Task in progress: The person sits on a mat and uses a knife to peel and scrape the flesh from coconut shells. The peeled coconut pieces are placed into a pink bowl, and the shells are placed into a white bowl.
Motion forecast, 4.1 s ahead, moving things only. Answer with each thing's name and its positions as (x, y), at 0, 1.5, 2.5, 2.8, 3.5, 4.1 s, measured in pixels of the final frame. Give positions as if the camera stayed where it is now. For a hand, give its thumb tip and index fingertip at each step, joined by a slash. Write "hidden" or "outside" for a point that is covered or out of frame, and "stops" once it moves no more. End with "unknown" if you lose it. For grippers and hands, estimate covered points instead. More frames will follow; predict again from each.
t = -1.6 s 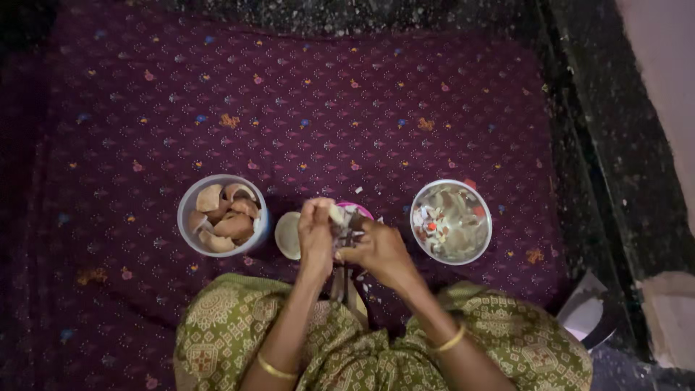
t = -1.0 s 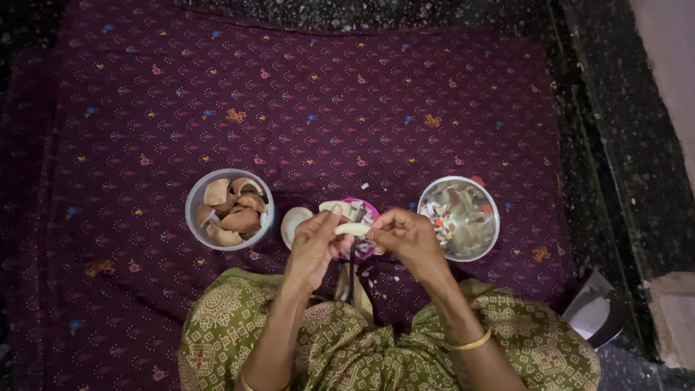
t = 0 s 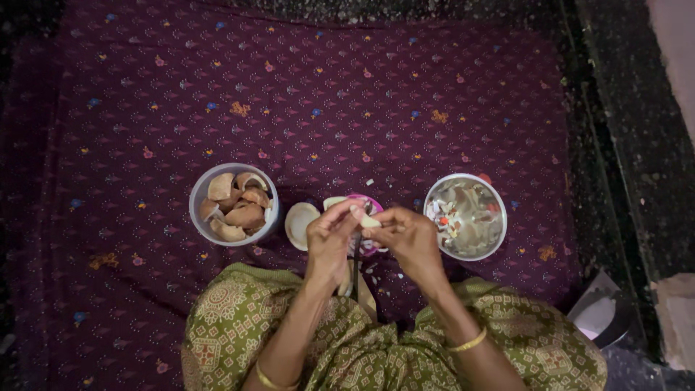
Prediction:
shallow pink bowl: (362, 215) (362, 215) (362, 215) (362, 215) (358, 226) (348, 179)
white coconut chunk: (335, 203) (335, 203) (335, 203) (335, 203) (335, 203) (311, 188)
thin coconut strip: (367, 220) (350, 205) (331, 222) hidden hidden hidden
pile of chopped coconut: (364, 242) (364, 242) (364, 242) (364, 242) (356, 228) (347, 184)
left hand: (358, 214)/(360, 202) (346, 202)/(349, 191) (330, 212)/(335, 207) (355, 215)/(356, 213) (329, 203)/(322, 196) (307, 191)/(305, 198)
right hand: (371, 232)/(371, 224) (352, 218)/(372, 223) (387, 233)/(390, 213) (388, 220)/(377, 211) (386, 231)/(386, 223) (376, 195)/(379, 188)

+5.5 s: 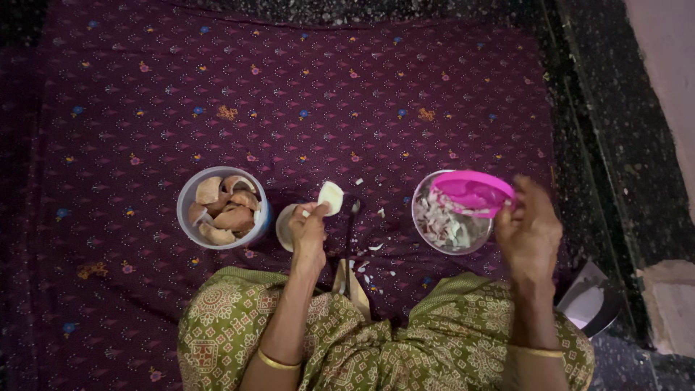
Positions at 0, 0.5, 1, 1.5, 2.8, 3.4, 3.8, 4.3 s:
shallow pink bowl: (472, 192) (454, 211) (463, 207) (459, 168) (345, 209) stops
right hand: (511, 199)/(520, 182) (474, 220)/(477, 202) (494, 218)/(488, 210) (470, 193)/(472, 188) (388, 212)/(370, 183) (390, 196)/(379, 172) (401, 239)/(378, 237) (391, 233)/(390, 228)

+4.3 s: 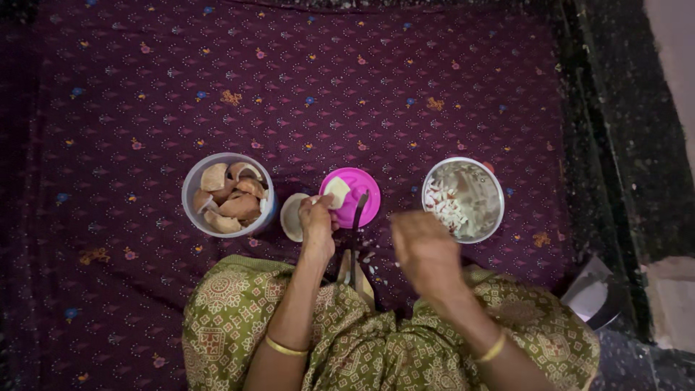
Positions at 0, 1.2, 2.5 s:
right hand: (399, 224)/(398, 220) (369, 262)/(365, 250) (395, 246)/(378, 240)

